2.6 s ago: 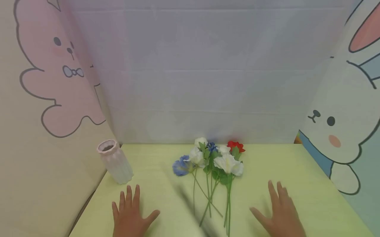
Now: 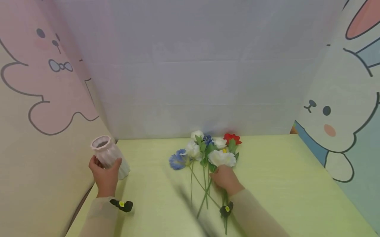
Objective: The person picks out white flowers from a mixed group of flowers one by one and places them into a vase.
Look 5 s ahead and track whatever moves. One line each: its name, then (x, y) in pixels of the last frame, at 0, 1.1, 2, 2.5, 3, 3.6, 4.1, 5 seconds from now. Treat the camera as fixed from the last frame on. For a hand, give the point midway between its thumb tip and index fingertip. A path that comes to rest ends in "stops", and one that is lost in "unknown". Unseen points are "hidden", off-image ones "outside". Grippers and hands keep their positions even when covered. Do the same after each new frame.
pale pink ribbed vase: (110, 158) (110, 157) (110, 158) (115, 159) (123, 159) (134, 160) (143, 161) (154, 161)
left hand: (106, 157) (113, 158) (112, 158) (117, 159) (125, 159) (135, 160) (144, 160) (155, 161)

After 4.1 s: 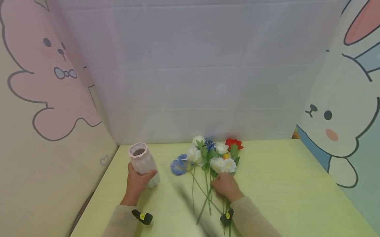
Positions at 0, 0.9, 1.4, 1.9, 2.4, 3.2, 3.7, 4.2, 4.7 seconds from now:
pale pink ribbed vase: (144, 165) (155, 166) (161, 166) (164, 166) stops
white rose with leafy stem: (221, 148) (221, 148) (221, 148) (221, 148) (221, 148) (221, 146) (225, 145) (218, 142) (215, 133)
left hand: (145, 165) (156, 166) (163, 166) (166, 167) stops
right hand: (214, 187) (214, 186) (214, 186) (213, 186) (215, 186) (214, 185) (212, 182) (210, 179) (208, 175)

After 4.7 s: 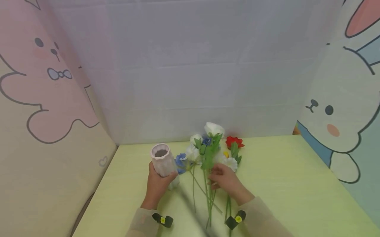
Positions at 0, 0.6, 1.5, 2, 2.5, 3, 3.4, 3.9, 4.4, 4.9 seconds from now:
white rose with leafy stem: (214, 132) (210, 122) (221, 103) (223, 100) (243, 100) (249, 97) (245, 98) (250, 96) (249, 99) (242, 105)
right hand: (208, 174) (206, 167) (196, 147) (190, 145) (195, 134) (196, 127) (195, 128) (197, 124) (196, 125) (191, 129)

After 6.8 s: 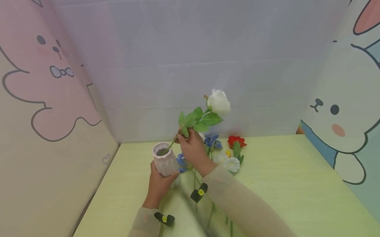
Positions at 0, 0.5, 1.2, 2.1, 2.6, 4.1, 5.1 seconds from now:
white rose with leafy stem: (218, 104) (199, 102) (196, 94) (172, 109) (171, 117) (179, 123) (179, 123)
right hand: (176, 135) (170, 138) (175, 129) (165, 138) (166, 138) (188, 151) (218, 163)

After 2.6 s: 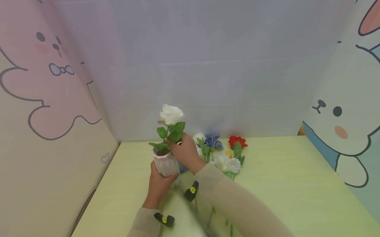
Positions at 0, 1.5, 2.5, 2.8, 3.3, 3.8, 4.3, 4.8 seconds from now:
white rose with leafy stem: (172, 117) (179, 122) stops
right hand: (167, 138) (189, 151) (219, 164) (224, 170) (222, 175) (219, 181) stops

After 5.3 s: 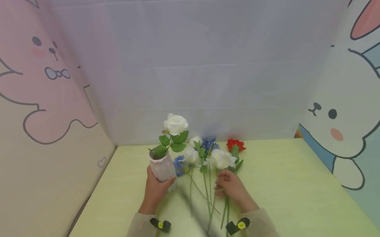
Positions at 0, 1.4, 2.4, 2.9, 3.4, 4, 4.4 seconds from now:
white iris with bare stem: (221, 159) (228, 149) (239, 144) (224, 144) (220, 142) (224, 139) (222, 133)
right hand: (216, 178) (220, 169) (225, 164) (211, 165) (205, 162) (200, 155) (198, 146)

